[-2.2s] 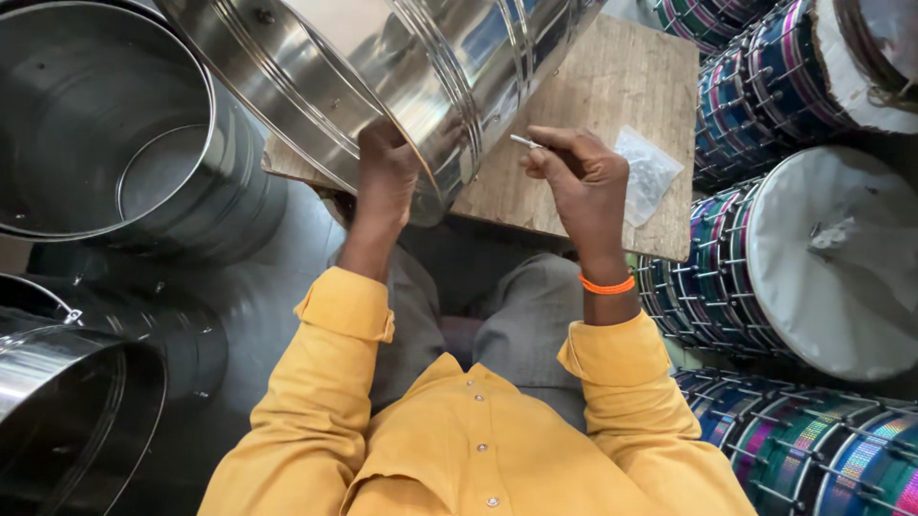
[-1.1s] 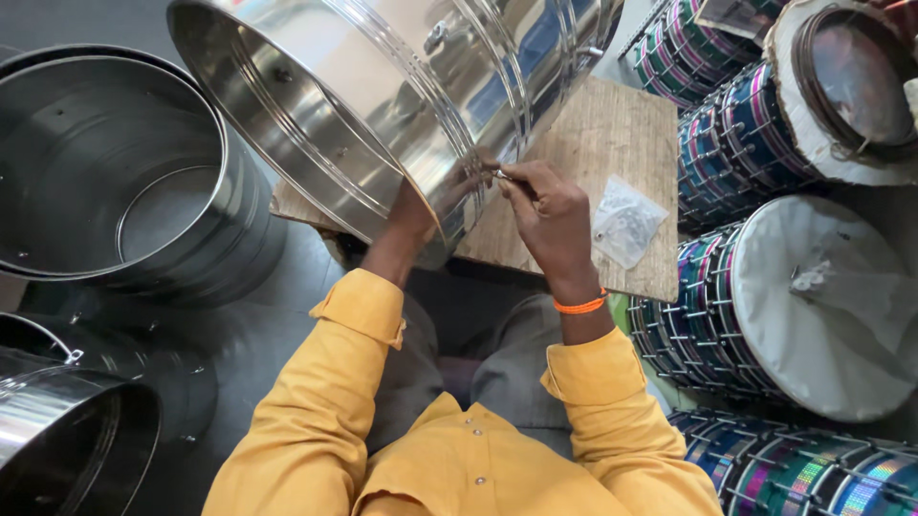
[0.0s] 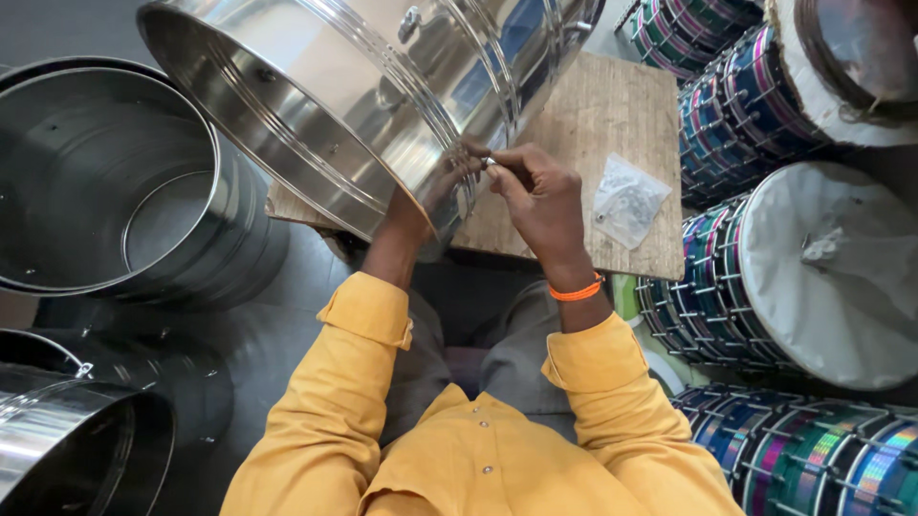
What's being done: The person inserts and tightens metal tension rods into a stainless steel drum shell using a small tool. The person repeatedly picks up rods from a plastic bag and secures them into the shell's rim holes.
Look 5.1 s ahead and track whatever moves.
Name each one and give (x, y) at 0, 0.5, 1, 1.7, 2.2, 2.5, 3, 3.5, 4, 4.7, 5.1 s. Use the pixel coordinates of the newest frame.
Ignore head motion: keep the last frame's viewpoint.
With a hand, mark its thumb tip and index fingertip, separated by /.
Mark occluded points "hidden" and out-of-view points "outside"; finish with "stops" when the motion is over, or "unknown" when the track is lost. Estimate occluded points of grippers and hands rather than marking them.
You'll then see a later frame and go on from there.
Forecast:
stainless steel drum shell: (384, 79) (382, 78) (375, 80) (388, 69) (409, 52) (419, 42) (419, 49) (405, 45) (400, 46) (394, 57) (397, 62)
small metal tension lug: (486, 162) (495, 158) (495, 157) (499, 155) (503, 159) (503, 166) (505, 162) (499, 166) (491, 166) stops
left hand: (476, 166)/(481, 152) (480, 162)/(485, 149) (479, 160)/(483, 146) (466, 168)/(474, 151) (473, 178)/(484, 159) (472, 178)/(483, 159) (476, 182)/(496, 163) (468, 174)/(473, 159) (469, 175)/(480, 156) (469, 174)/(482, 155) (478, 161)/(488, 175)
right hand: (495, 168)/(495, 158) (501, 165)/(501, 157) (501, 166)/(504, 155) (505, 165)/(507, 151) (508, 171)/(514, 161) (510, 177)/(515, 167) (511, 171)/(520, 162) (505, 175)/(512, 162) (498, 173)/(506, 164) (494, 176)/(495, 157) (497, 159)/(492, 189)

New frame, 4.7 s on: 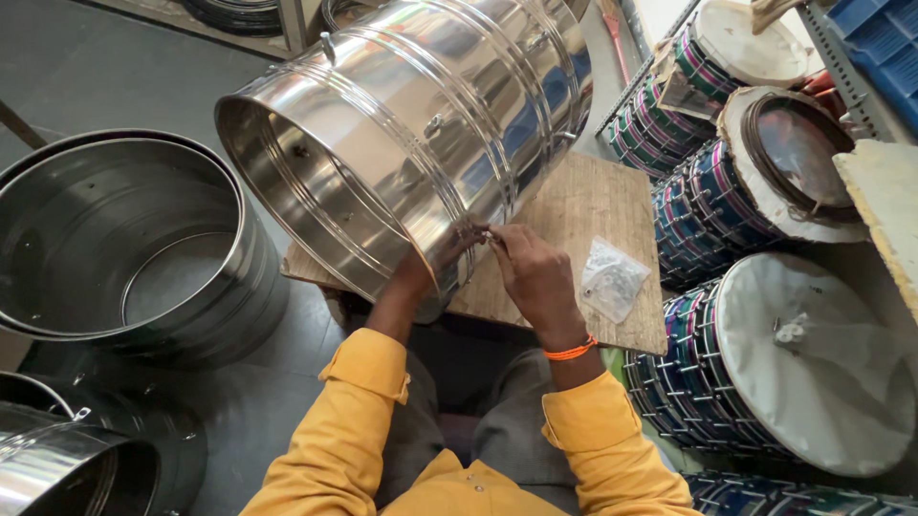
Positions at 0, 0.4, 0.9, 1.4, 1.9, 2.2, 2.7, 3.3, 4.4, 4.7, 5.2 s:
stainless steel drum shell: (409, 140) (412, 144) (411, 146) (406, 150) (401, 168) (401, 193) (409, 193) (387, 197) (386, 168) stops
left hand: (467, 241)/(479, 226) (476, 231)/(484, 244) (467, 242)/(484, 228) (468, 244)/(483, 231) (450, 238)/(448, 224) (399, 245)/(418, 244) (409, 241)/(429, 226) (457, 269)/(448, 251) (457, 272)/(447, 252) (454, 276)/(439, 257) (456, 276)/(440, 248)
right hand: (492, 243)/(494, 227) (494, 230)/(488, 255) (488, 246)/(498, 234) (489, 238)/(501, 245) (517, 239)/(493, 253) (519, 295)/(512, 301) (483, 274)/(485, 258) (465, 265)/(460, 279) (461, 277)/(457, 267) (464, 276)/(453, 267) (463, 282)/(464, 265)

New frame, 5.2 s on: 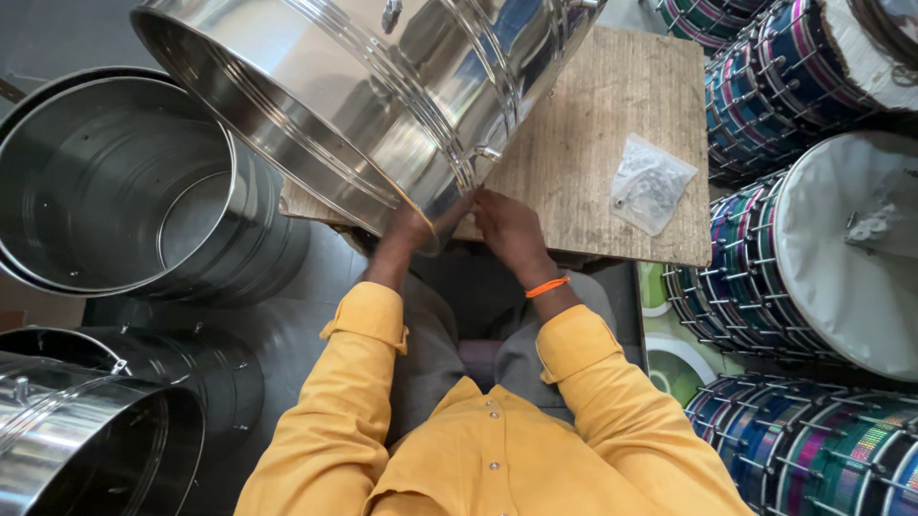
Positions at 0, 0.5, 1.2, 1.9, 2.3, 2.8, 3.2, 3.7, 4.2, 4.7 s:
stainless steel drum shell: (376, 83) (361, 112) (376, 129) (361, 131) (347, 121) (332, 102) (324, 92) (329, 89) (336, 75) (379, 55)
small metal tension lug: (486, 152) (487, 147) (489, 146) (481, 139) (470, 138) (442, 133) (423, 134) (428, 140) (441, 152) (457, 161)
left hand: (468, 205)/(449, 175) (456, 211)/(460, 181) (475, 187)/(470, 166) (454, 192)/(442, 168) (456, 186)/(448, 169) (426, 193)/(424, 171) (432, 187)/(429, 165) (420, 213)/(415, 189) (435, 200)/(428, 175) (444, 200)/(436, 175)
right hand: (476, 212)/(475, 193) (480, 199)/(478, 206) (488, 199)/(494, 197) (491, 198)/(495, 195) (497, 197)/(491, 192) (494, 197)/(505, 189) (492, 196)/(507, 182) (498, 195)/(507, 181) (491, 199)/(499, 193) (483, 206)/(494, 199)

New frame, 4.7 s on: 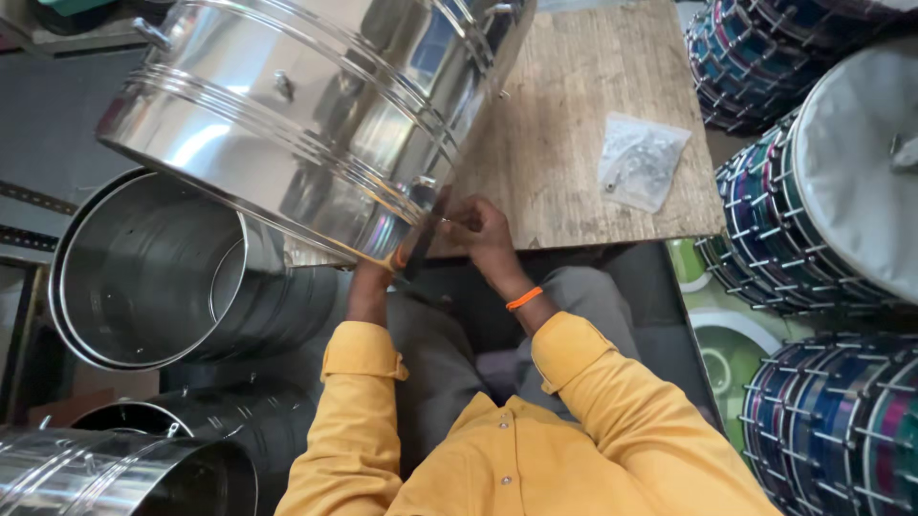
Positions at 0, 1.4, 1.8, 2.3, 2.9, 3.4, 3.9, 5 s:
stainless steel drum shell: (327, 103) (326, 98) (329, 100) (330, 101) (335, 104) (318, 136) (314, 155) (373, 161)
small metal tension lug: (426, 182) (431, 177) (435, 178) (432, 175) (435, 174) (438, 167) (437, 169) (456, 155)
left hand: (421, 223)/(410, 200) (398, 225)/(401, 214) (403, 225)/(407, 212) (417, 229)/(415, 217) (411, 227)/(406, 214) (412, 229)/(404, 209) (407, 226)/(406, 213) (419, 221)/(416, 213)
right hand: (443, 225)/(455, 215) (438, 228)/(441, 230) (438, 225)/(440, 231) (439, 223)/(440, 231) (437, 232)/(442, 224) (443, 223)/(447, 224) (441, 223)/(440, 225) (448, 217)/(444, 231)

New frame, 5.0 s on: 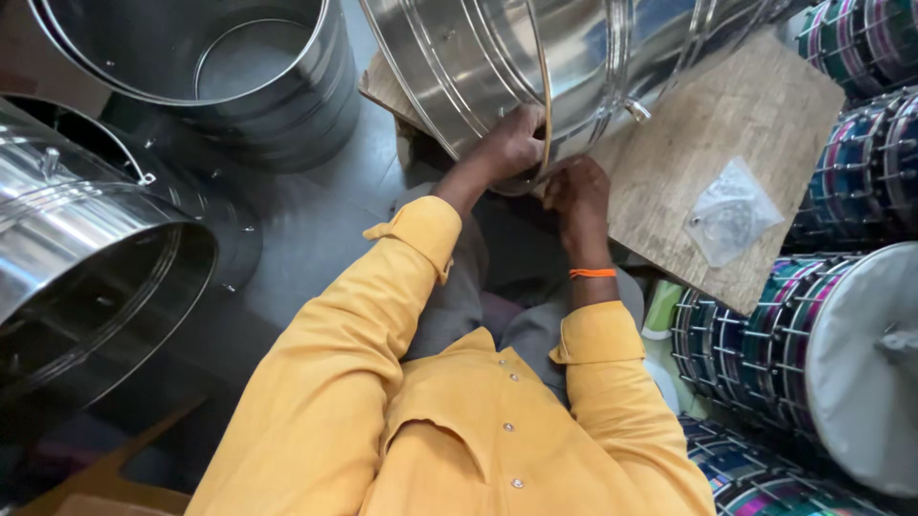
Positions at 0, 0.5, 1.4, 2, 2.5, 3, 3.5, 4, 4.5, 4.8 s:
stainless steel drum shell: (552, 57) (528, 30) (545, 20) (535, 2) (528, 3) (525, 8) (525, 8) (541, 10) (538, 57) (599, 86)
small metal tension lug: (637, 110) (615, 100) (669, 159) (680, 122) (680, 118) (675, 126) (670, 124) hidden hidden hidden
left hand: (551, 147)/(548, 137) (479, 42)/(512, 48) (601, 146)/(614, 113) (650, 16)/(656, 1) outside outside/(683, 3) outside outside (553, 63)/(576, 29) (744, 214)/(744, 196)
right hand: (577, 162)/(562, 172) (585, 163)/(568, 161) outside/(713, 35) outside outside outside outside (671, 70)/(686, 53) (679, 195)/(703, 161) (806, 67)/(823, 55)

